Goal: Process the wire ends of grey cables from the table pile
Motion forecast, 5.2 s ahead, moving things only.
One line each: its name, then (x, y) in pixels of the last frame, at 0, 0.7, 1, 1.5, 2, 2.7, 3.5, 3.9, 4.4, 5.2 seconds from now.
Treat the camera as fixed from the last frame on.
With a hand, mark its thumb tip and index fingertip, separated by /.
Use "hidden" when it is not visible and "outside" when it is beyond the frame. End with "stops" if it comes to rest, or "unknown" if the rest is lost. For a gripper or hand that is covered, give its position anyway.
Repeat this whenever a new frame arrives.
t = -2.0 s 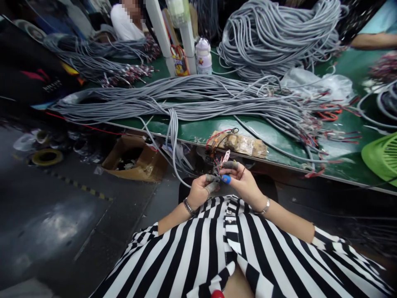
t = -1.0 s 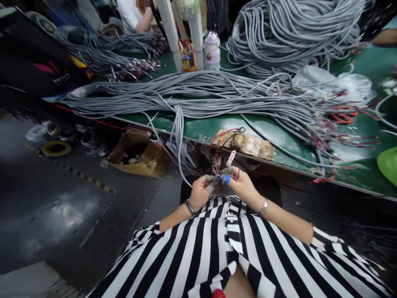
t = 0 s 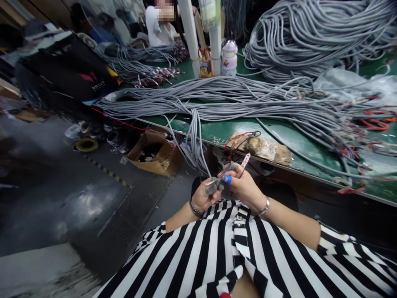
grey cable with stripped coloured wire ends: (207, 173) (205, 166) (208, 172) (207, 175) (200, 168) (206, 166) (208, 174) (202, 169) (205, 166) (206, 167)
left hand: (214, 183)/(219, 187) (206, 176)/(207, 183) (211, 179)/(215, 186) (222, 196)/(225, 196) (229, 178)/(230, 174) (239, 172)/(239, 172) (233, 193)/(235, 193) (232, 178)/(233, 176) (239, 172)/(239, 171) (239, 177)/(238, 178)
right hand: (223, 178)/(226, 171) (227, 197)/(226, 194) (223, 183)/(220, 171) (247, 176)/(248, 180) (252, 156)/(247, 169) (249, 152)/(252, 164) (257, 155)/(249, 167) (249, 153)/(244, 166) (246, 157)/(247, 164) (256, 154)/(248, 166)

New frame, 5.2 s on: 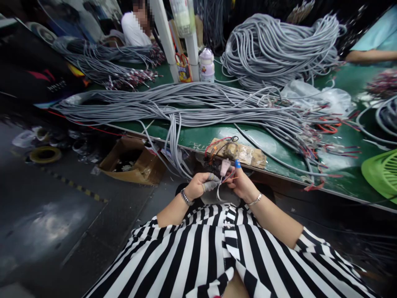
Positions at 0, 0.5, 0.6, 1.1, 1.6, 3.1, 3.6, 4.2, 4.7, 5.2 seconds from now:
grey cable with stripped coloured wire ends: (185, 175) (181, 186) (181, 187) (173, 185) (184, 168) (188, 169) (190, 174) (190, 171) (190, 173) (178, 161)
thin black test probe: hidden hidden hidden hidden (232, 173) (232, 169) (234, 168) (228, 165) (233, 165) (237, 169)
left hand: (218, 184)/(219, 185) (211, 201)/(214, 199) (211, 201)/(214, 199) (209, 192)/(209, 187) (213, 181)/(211, 183) (216, 185)/(214, 187) (210, 197)/(210, 199) (216, 180)/(216, 181) (214, 191)/(213, 193) (203, 190)/(207, 185)
right hand: (234, 160)/(228, 172) (236, 178)/(228, 187) (229, 190)/(228, 193) (222, 198)/(227, 205) (235, 169)/(233, 180) (235, 162)/(228, 174) (236, 162)/(230, 172) (228, 159)/(223, 170) (233, 159)/(226, 171) (241, 169)/(239, 174)

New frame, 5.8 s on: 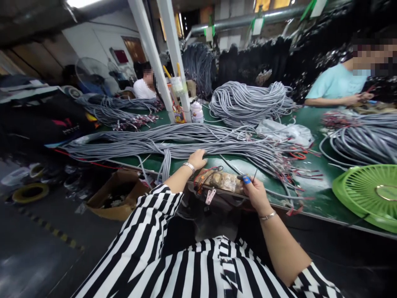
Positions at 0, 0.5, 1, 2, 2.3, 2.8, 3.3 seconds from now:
grey cable with stripped coloured wire ends: hidden (220, 153) (219, 143) (182, 223) (188, 221) (183, 217) (163, 217)
left hand: (207, 161)/(206, 154) (215, 161)/(211, 159) (216, 133)/(212, 133) (184, 231)/(187, 241) (194, 233)/(193, 237) (193, 220)/(189, 213) (164, 217)/(164, 228)
right hand: (243, 178)/(239, 181) (243, 179)/(238, 178) (242, 179)/(239, 178) (199, 224)/(201, 213) (194, 213)/(202, 216) (186, 230)/(187, 232) (168, 220)/(171, 207)

